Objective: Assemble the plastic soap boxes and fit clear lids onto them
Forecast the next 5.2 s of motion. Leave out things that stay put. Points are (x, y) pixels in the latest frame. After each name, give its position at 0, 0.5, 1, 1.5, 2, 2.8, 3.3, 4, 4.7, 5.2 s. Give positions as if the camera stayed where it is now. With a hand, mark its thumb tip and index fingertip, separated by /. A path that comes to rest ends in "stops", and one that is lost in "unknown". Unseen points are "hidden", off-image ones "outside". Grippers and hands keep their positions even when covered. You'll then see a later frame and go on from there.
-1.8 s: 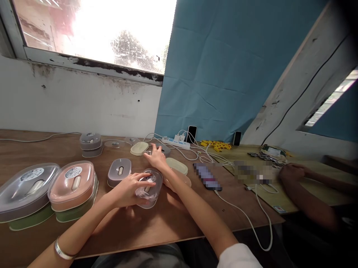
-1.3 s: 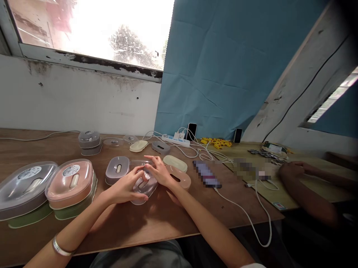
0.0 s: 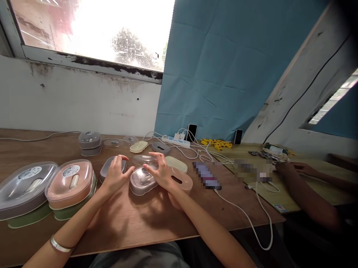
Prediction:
small grey soap box with clear lid: (143, 181) (147, 180) (147, 180) (144, 180) (151, 169) stops
small grey soap box: (111, 168) (129, 176) (123, 178) (127, 177) (127, 177) (126, 180) stops
clear plastic lid: (142, 159) (141, 159) (127, 164) (128, 170) (128, 171) (128, 174) stops
left hand: (135, 168)/(130, 163) (131, 170)/(132, 164) (122, 164)/(121, 159) (134, 175)/(127, 163) (132, 174)/(126, 168) (131, 180)/(125, 169) (131, 183)/(127, 169) (127, 185)/(126, 169) (129, 185)/(126, 170) (130, 188)/(127, 169)
right hand: (145, 165)/(149, 154) (140, 167)/(149, 161) (122, 178)/(126, 170) (143, 183)/(143, 167) (154, 181)/(147, 170) stops

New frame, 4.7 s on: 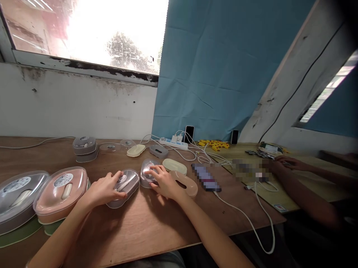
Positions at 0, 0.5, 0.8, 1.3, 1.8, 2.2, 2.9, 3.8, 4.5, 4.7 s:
small grey soap box with clear lid: (149, 173) (150, 173) (147, 168) (138, 163) stops
small grey soap box: (124, 189) (124, 189) (117, 170) (109, 173) stops
clear plastic lid: (125, 183) (126, 183) (118, 167) (109, 168) stops
small pink soap box shell: (186, 184) (186, 184) (186, 184) (188, 188) (155, 201) (131, 189) (147, 193) (143, 191) (141, 196) (143, 195)
cream soap box base: (175, 166) (175, 166) (175, 166) (175, 166) (167, 166) (153, 182) (159, 188) hidden hidden hidden
left hand: (126, 192)/(123, 176) (127, 195)/(124, 175) (119, 178)/(116, 163) (132, 185)/(134, 178) (141, 211)/(150, 192) (144, 197)/(132, 192) (150, 209)/(147, 202) (148, 205)/(143, 181) stops
right hand: (152, 183)/(145, 174) (152, 183)/(145, 174) (153, 180)/(148, 166) (162, 183)/(162, 169) (172, 174)/(168, 169) (160, 174)/(157, 173) (153, 176)/(149, 175) (148, 160)/(146, 159) (122, 148)/(126, 144) (122, 143)/(127, 140)

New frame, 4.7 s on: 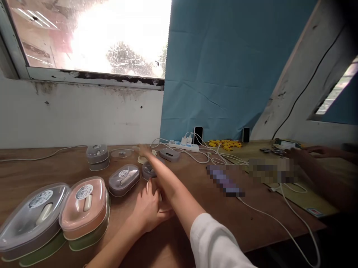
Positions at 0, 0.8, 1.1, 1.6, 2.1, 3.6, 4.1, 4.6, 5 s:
small pink soap box shell: (164, 204) (158, 210) (157, 214) (158, 212) (158, 211) (138, 222) stops
clear plastic lid: (141, 148) (157, 202) (157, 204) (157, 203) (157, 202) (137, 217) stops
clear plastic lid: (121, 153) (121, 153) (121, 153) (121, 153) (121, 153) (141, 143) (164, 147) (166, 151) (167, 151)
left hand: (171, 213)/(159, 186) (148, 181)/(149, 177) (149, 182)/(151, 179) (153, 186)/(154, 181) (153, 186)/(155, 181) (148, 187)/(148, 189) stops
right hand: (133, 149)/(137, 146) (150, 207)/(155, 193) (155, 242)/(150, 194) (159, 243)/(150, 199) (158, 238)/(150, 201) (136, 148)/(142, 139) (161, 146)/(164, 144) (166, 152)/(167, 148) (164, 153)/(165, 151)

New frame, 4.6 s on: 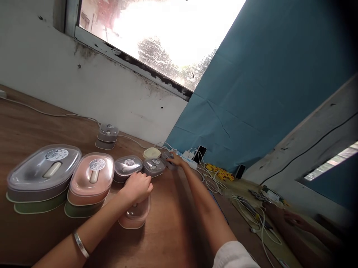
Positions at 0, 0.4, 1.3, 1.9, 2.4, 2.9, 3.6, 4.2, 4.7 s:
clear plastic lid: (168, 156) (169, 157) (171, 161) (171, 161) (171, 161) (172, 163) (174, 170) (177, 173) (176, 173)
small grey soap box shell: (168, 161) (169, 161) (171, 165) (171, 165) (171, 166) (172, 167) (175, 175) stops

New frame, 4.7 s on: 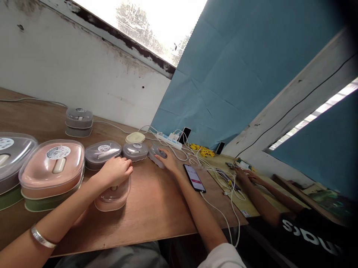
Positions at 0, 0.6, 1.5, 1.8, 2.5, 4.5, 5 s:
clear plastic lid: (158, 154) (158, 153) (158, 153) (158, 153) (150, 152) hidden hidden
small grey soap box shell: (157, 157) (157, 156) (157, 156) (157, 156) (145, 154) (141, 158) (133, 147)
left hand: (132, 166)/(127, 171) (132, 166)/(127, 171) (131, 166)/(127, 171) (132, 165)/(128, 170) (141, 160)/(137, 137) (138, 152)/(139, 148) (129, 147)/(132, 147)
right hand: (156, 155)/(158, 149) (155, 154)/(157, 148) (156, 154)/(157, 148) (155, 154)/(157, 148) (144, 175)/(158, 145) (152, 170)/(150, 148) unknown

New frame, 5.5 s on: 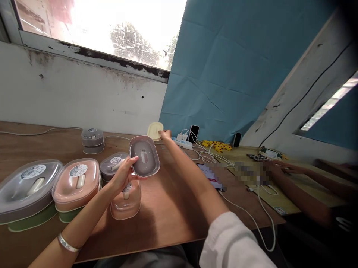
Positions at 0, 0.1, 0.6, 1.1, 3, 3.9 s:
clear plastic lid: hidden hidden hidden hidden (137, 226) (173, 194)
small grey soap box shell: (144, 156) (145, 156) (162, 226) (145, 221) (147, 231) (173, 198)
cream soap box base: (155, 131) (162, 127) (194, 220) (166, 222) (158, 230) hidden
left hand: (140, 157)/(141, 157) (140, 157)/(142, 158) (166, 217)/(158, 195) (146, 221)/(137, 207) (149, 253)/(141, 200) (147, 231)/(145, 202)
right hand: (160, 126)/(161, 125) (165, 126)/(165, 127) (210, 197)/(206, 184) (177, 205)/(176, 206) outside/(157, 224) (182, 198)/(183, 185)

